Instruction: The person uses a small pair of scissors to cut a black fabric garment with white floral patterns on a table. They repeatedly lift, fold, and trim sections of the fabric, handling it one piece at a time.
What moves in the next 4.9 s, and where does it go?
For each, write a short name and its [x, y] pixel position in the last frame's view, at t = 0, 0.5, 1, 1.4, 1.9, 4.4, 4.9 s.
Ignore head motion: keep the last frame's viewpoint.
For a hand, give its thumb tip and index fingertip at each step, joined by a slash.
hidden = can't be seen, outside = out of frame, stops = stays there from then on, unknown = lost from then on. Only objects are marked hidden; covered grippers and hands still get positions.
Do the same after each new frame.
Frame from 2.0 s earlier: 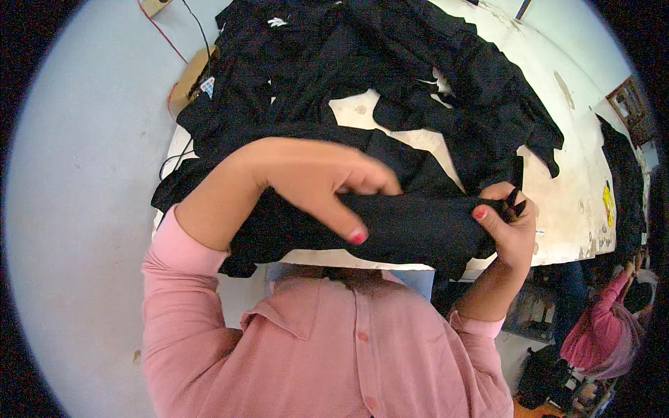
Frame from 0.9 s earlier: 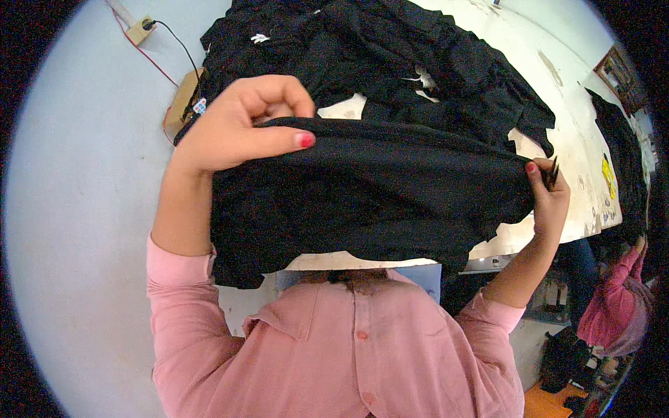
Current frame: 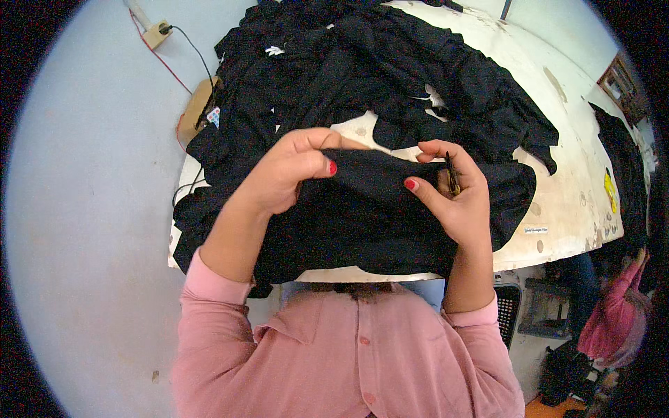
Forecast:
black button-up shirt: [361, 214] [368, 215] [368, 214] [370, 216] [371, 227] [363, 228] [356, 205]
small yellow-handled scissors: [451, 178] [441, 165] [475, 228] [470, 189] [434, 174] [497, 187] [551, 176]
left hand: [338, 170]/[327, 164] [373, 169]/[372, 141] [368, 158]/[382, 160] [363, 158]/[365, 143] [381, 182]/[383, 160] [326, 200]/[326, 174] [237, 169]/[232, 163]
right hand: [411, 179]/[421, 151] [395, 172]/[403, 164] [444, 274]/[442, 251] [434, 186]/[444, 135] [434, 187]/[437, 146] [460, 184]/[466, 176] [529, 164]/[530, 161]

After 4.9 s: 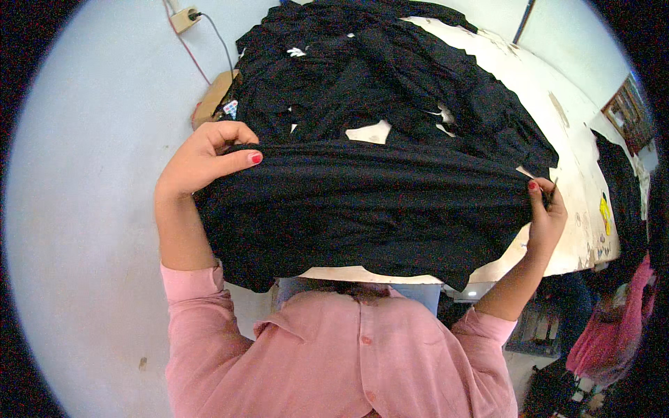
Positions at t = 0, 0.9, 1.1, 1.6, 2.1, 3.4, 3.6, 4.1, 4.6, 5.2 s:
black button-up shirt: [368, 207] [347, 227] [344, 217] [352, 209] [351, 225] [347, 228] [349, 225] [350, 235] [353, 231] [354, 230]
small yellow-handled scissors: [550, 195] [389, 185] [469, 174] [494, 173] [405, 175] [397, 179] [386, 202] [375, 198] [368, 184] [368, 185]
left hand: [258, 160]/[253, 154] [344, 173]/[343, 165] [271, 183]/[267, 171] [265, 163]/[260, 136] [346, 183]/[337, 151] [349, 179]/[337, 153] [339, 183]/[341, 173] [346, 199]/[349, 188] [345, 192]/[350, 183] [349, 194]/[354, 182]
right hand: [530, 183]/[531, 180] [358, 186]/[360, 161] [429, 169]/[431, 165] [482, 165]/[490, 157] [365, 182]/[369, 147] [368, 183]/[376, 152] [374, 193]/[369, 172] [355, 195]/[354, 173] [372, 197]/[366, 162] [374, 193]/[367, 169]

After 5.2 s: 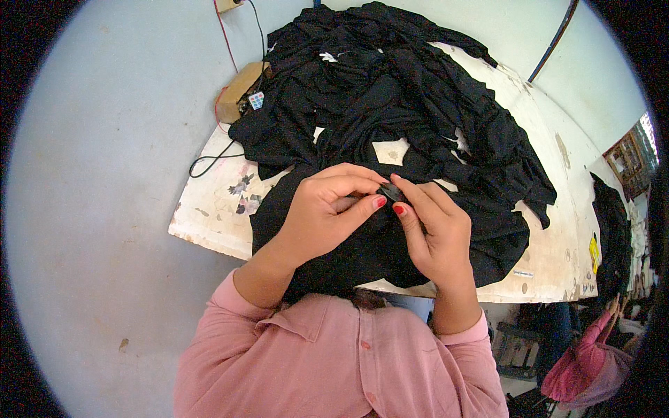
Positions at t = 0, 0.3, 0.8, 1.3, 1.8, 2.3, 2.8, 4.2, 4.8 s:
black button-up shirt: [376, 235] [375, 237] [394, 221] [377, 174] [372, 184] [369, 183] [366, 183] [364, 179] [360, 178]
small yellow-handled scissors: [396, 195] [395, 193] [517, 173] [510, 213] [499, 237] [419, 237] [410, 237] [417, 234] [402, 233]
left hand: [376, 201]/[382, 191] [376, 200]/[381, 190] [359, 238]/[360, 208] [207, 105]/[199, 89] [381, 216]/[398, 226] [387, 221]/[392, 233] [386, 221]/[393, 229] [375, 212]/[382, 223] [374, 210]/[382, 221]
right hand: [400, 203]/[397, 181] [399, 202]/[396, 178] [497, 168]/[499, 160] [489, 217]/[494, 201] [476, 238]/[476, 226] [417, 249]/[423, 221] [407, 249]/[415, 224] [405, 243]/[423, 202] [401, 241]/[404, 216]

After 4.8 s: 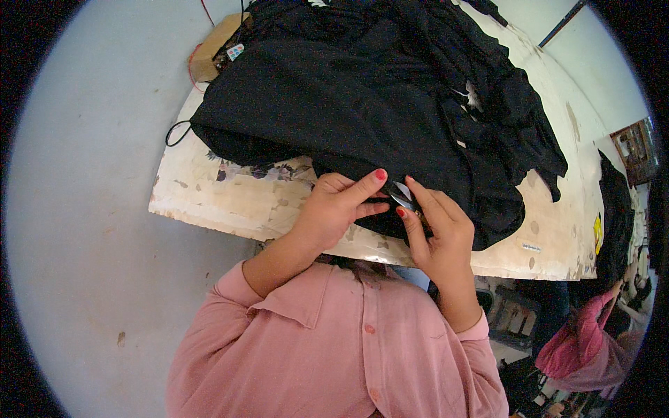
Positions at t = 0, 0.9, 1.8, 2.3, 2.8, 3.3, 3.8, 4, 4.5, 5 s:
small yellow-handled scissors: [408, 201] [406, 214] [412, 198] [403, 199] [434, 207] [404, 196] [397, 194] [407, 195] [457, 172] [397, 191]
left hand: [375, 173]/[385, 185] [362, 173]/[379, 171] [379, 171]/[376, 149] [382, 175]/[380, 160] [363, 167]/[365, 148] [369, 170]/[366, 148] [370, 171]/[375, 159] [369, 171]/[376, 162] [340, 162]/[349, 153] [349, 157]/[358, 157]
right hand: [407, 210]/[410, 180] [398, 214]/[408, 182] [415, 212]/[421, 180] [405, 211]/[409, 181] [426, 208]/[431, 181] [405, 210]/[411, 176] [400, 202]/[401, 176] [398, 201]/[407, 170] [448, 182]/[461, 148] [398, 203]/[403, 171]

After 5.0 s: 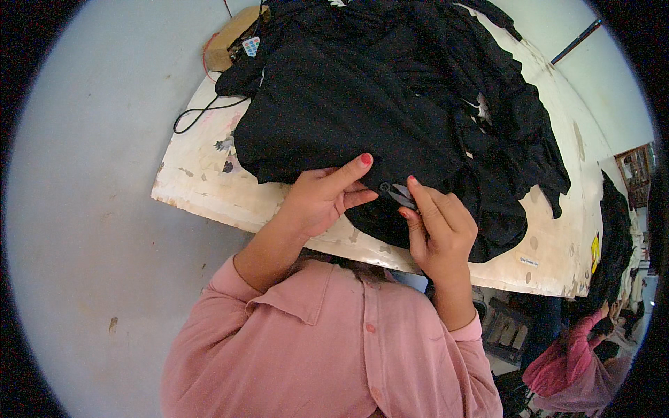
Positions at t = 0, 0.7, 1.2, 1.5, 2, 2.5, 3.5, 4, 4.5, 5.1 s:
black button-up shirt: [374, 136] [374, 135] [374, 135] [374, 140] [382, 133] [389, 142] [388, 147] [376, 144] stops
small yellow-handled scissors: [405, 196] [397, 198] [404, 197] [444, 205] [465, 194] [470, 188] [469, 217] [411, 193] [402, 197] [437, 185]
left hand: [360, 159]/[368, 160] [363, 156]/[372, 161] [367, 169]/[377, 165] [336, 172]/[339, 149] [325, 77]/[338, 81] [308, 111]/[295, 98] [369, 162]/[378, 173] [374, 178]/[379, 189] [375, 182]/[382, 195] [340, 154]/[346, 148]
right hand: [404, 208]/[412, 177] [399, 209]/[404, 180] [392, 201]/[405, 175] [428, 201]/[433, 184] [450, 190]/[457, 167] [468, 186]/[470, 173] [457, 216]/[465, 195] [415, 210]/[424, 174] [406, 211]/[411, 179] [421, 202]/[437, 164]

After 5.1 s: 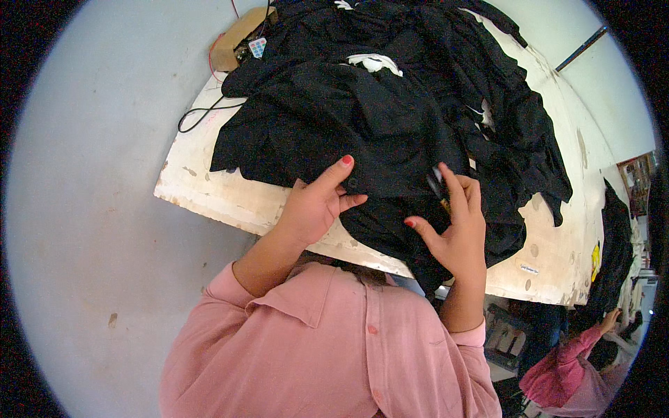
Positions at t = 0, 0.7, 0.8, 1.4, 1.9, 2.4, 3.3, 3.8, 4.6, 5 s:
black button-up shirt: [376, 148] [364, 150] [364, 150] [369, 153] [387, 153] [387, 155] [387, 154] [376, 166] [361, 174] [359, 167]
small yellow-handled scissors: [440, 191] [376, 199] [376, 199] [432, 199] [465, 184] [464, 187] [449, 178] [409, 248] [407, 234] [425, 137]
left hand: [344, 159]/[351, 152] [351, 167]/[372, 160] [352, 167]/[372, 160] [312, 150]/[323, 155] [380, 180]/[388, 169] [379, 166]/[392, 170] [372, 169]/[395, 162] [291, 128]/[311, 167] [289, 161]/[285, 143] [284, 152]/[302, 145]
right hand: [424, 209]/[441, 171] [386, 211]/[384, 181] [387, 211]/[384, 181] [413, 194]/[415, 183] [434, 174]/[433, 182] [439, 168]/[457, 148] [424, 181]/[441, 147] [398, 224]/[403, 213] [380, 244]/[379, 219] [395, 132]/[401, 127]

